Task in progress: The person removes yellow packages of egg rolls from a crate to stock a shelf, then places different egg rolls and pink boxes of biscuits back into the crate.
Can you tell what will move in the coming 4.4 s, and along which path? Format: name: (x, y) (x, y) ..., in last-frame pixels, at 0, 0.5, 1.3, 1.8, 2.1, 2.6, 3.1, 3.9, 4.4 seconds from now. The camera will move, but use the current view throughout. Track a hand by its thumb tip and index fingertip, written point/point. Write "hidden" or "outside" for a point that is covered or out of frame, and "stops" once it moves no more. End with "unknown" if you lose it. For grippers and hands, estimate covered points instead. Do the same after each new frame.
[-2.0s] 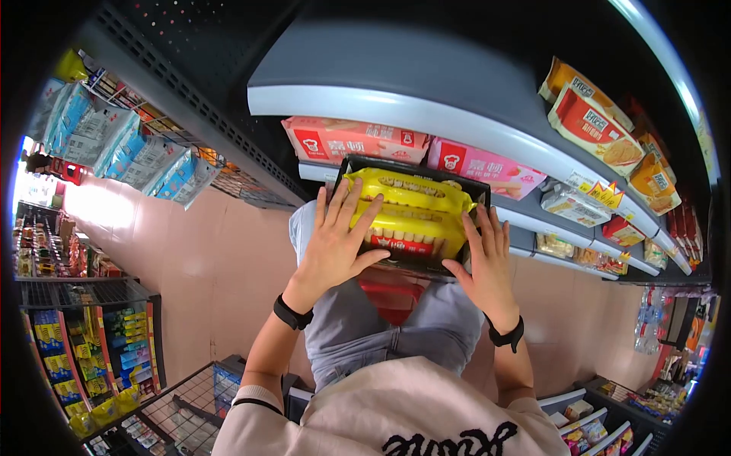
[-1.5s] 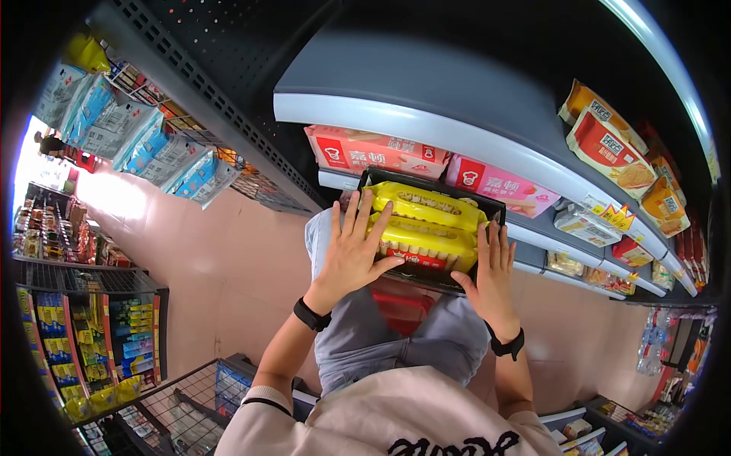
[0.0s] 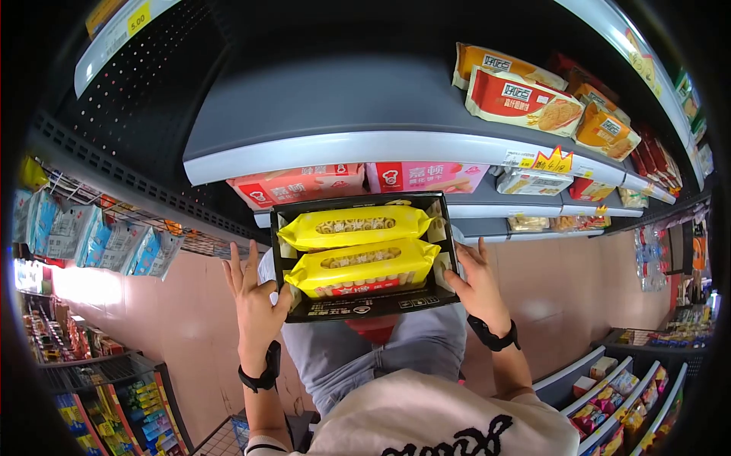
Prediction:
black cardboard box: (363, 256) (372, 245) (360, 243) (333, 250) stops
left hand: (284, 290)/(275, 294) (289, 278)/(280, 280) (289, 265)/(282, 268) stops
right hand: (448, 273)/(450, 241) (445, 263)/(448, 234) (442, 256)/(443, 228) stops

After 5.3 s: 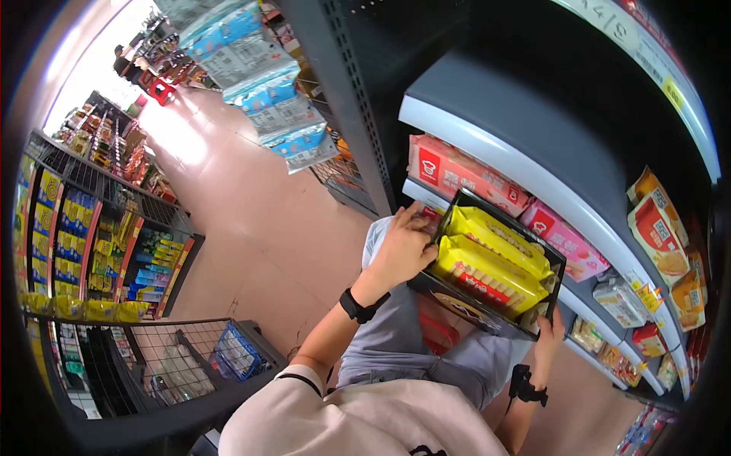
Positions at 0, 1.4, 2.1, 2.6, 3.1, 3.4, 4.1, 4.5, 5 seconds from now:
yellow egg roll package: (485, 277) (484, 278) (540, 245) (555, 108) (552, 99) (535, 66) (523, 44) stops
left hand: (432, 249)/(423, 245) (442, 259)/(445, 235) (453, 192)/(456, 177) (481, 54)/(478, 49) (505, 94)/(495, 68) (498, 61)/(490, 58) (486, 52)/(488, 48) (490, 50)/(485, 45) (485, 142)/(515, 133)
right hand: (541, 319)/(548, 297) (531, 309)/(539, 298) (611, 285)/(615, 276) (626, 141)/(622, 137) (592, 151)/(601, 124) (567, 99)/(572, 89) (561, 93)/(556, 77) (553, 80)/(548, 67) (561, 228)/(560, 188)

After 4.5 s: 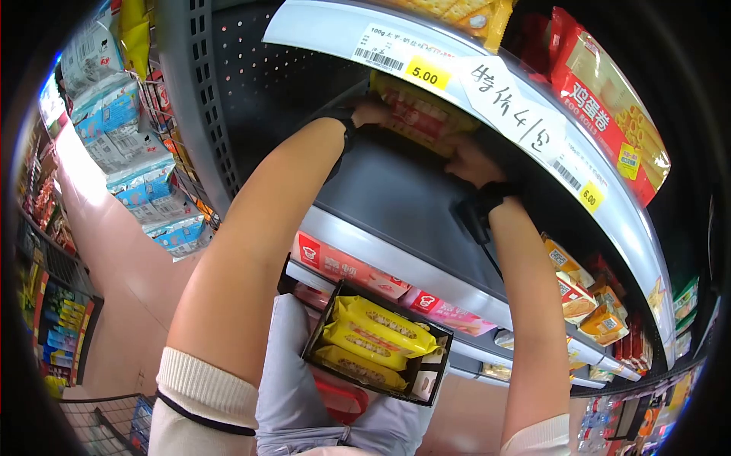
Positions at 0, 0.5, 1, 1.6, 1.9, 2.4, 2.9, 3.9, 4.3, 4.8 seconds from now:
yellow egg roll package: (384, 326) (384, 326) (387, 330) (398, 345) (458, 267) (422, 187) (411, 151) (429, 142) stops
left hand: (383, 124)/(379, 117) (359, 256)/(391, 245) (331, 315)/(340, 295) (326, 323)/(327, 323) (331, 212)/(333, 208) (347, 145)/(347, 125) (380, 145)/(378, 128) (378, 151)/(386, 116) (343, 354)/(353, 344) (329, 343)/(327, 340)
right hand: (446, 155)/(442, 142) (444, 323)/(442, 287) (439, 352)/(440, 344) (462, 366)/(464, 364) (546, 289)/(552, 285) (495, 218)/(499, 201) (460, 166)/(454, 156) (489, 165)/(476, 159) (413, 369)/(412, 359) (403, 376)/(401, 374)

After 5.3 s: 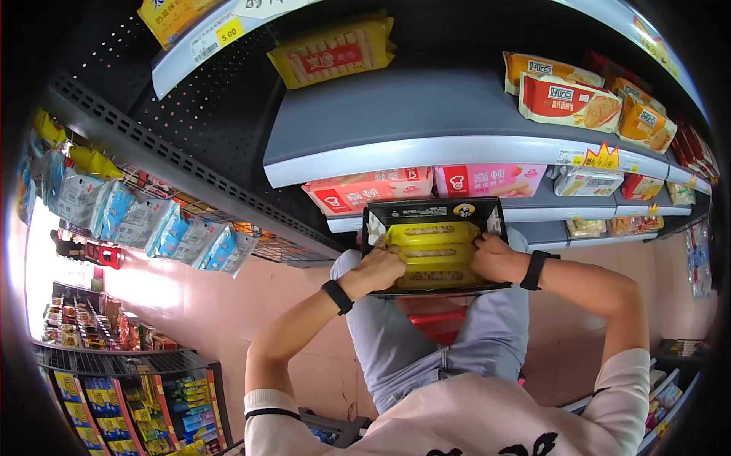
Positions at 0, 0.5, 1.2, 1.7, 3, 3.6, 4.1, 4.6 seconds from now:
yellow egg roll package: (436, 276) (436, 270) (436, 214) (355, 85) (319, 66) stops
yellow egg roll package: (434, 253) (434, 253) (434, 253) (434, 253) (434, 253) (434, 253) (430, 267) (435, 262)
left hand: (390, 277)/(390, 276) (386, 277)/(385, 273) (365, 229)/(363, 228) (258, 105)/(260, 104) (342, 183)/(330, 138) (396, 301)/(408, 290) (411, 256)/(402, 238) (410, 268)/(394, 238)
right hand: (479, 265)/(479, 265) (488, 270)/(490, 269) (507, 202)/(503, 197) (452, 50)/(443, 56) (423, 159)/(404, 125) (481, 299)/(471, 288) (451, 244)/(453, 250) (447, 254)/(449, 247)

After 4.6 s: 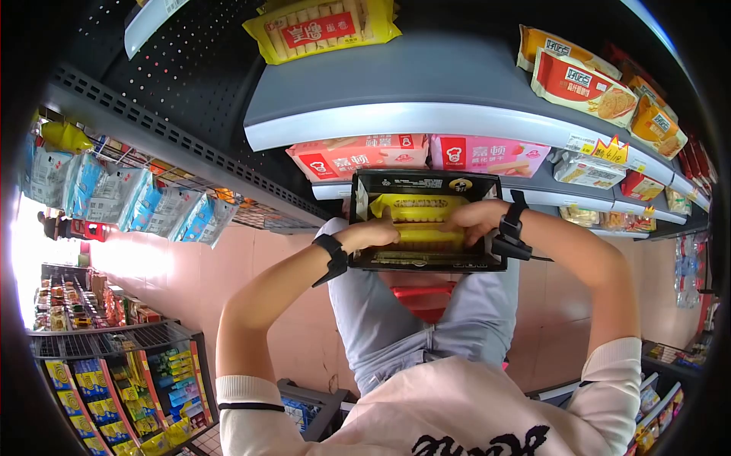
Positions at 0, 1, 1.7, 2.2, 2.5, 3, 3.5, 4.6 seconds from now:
yellow egg roll package: (425, 237) (306, 51) (313, 39) (299, 42) stops
left hand: (398, 242)/(383, 209) (284, 138)/(235, 75) (266, 48)/(229, 32) (268, 74)/(236, 60) (277, 69)/(245, 53) (383, 222)/(383, 182) (404, 214)/(397, 205) (407, 204)/(395, 203)
right hand: (439, 230)/(440, 223) (449, 117)/(447, 40) (350, 26)/outside (360, 67)/(374, 44) (355, 64)/(368, 45) (447, 239)/(434, 211) (440, 219)/(442, 215) (437, 215)/(441, 209)

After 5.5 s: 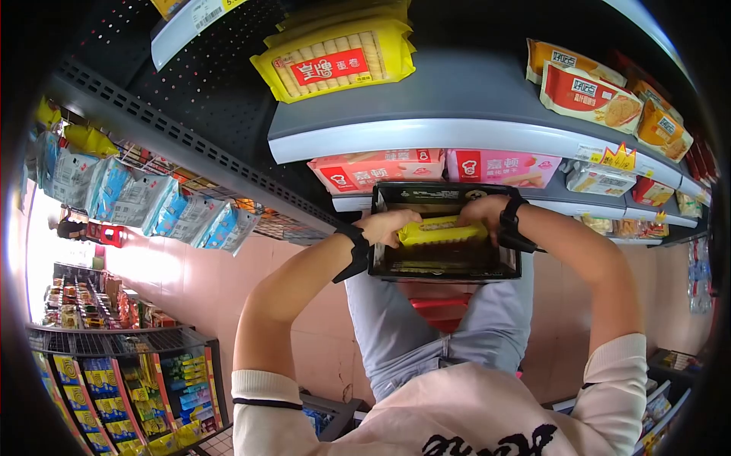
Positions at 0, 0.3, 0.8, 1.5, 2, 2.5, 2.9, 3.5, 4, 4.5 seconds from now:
yellow egg roll package: (441, 230) (438, 231) (438, 213) (326, 87) (322, 83) (328, 85) stops
left hand: (422, 220)/(417, 224) (421, 217)/(423, 222) (402, 201)/(402, 197) (254, 101)/(232, 74) (277, 95)/(245, 77) (396, 166)/(377, 108) (449, 150)/(442, 105) (449, 151)/(444, 114) (448, 150)/(444, 115) (450, 146)/(448, 96)
right hand: (457, 225)/(467, 218) (452, 224)/(458, 223) (470, 203)/(470, 192) (404, 99)/(395, 45) (373, 89)/(370, 36) (449, 163)/(445, 103) (463, 155)/(468, 110) (462, 156)/(467, 113) (463, 156)/(464, 113) (467, 150)/(462, 98)

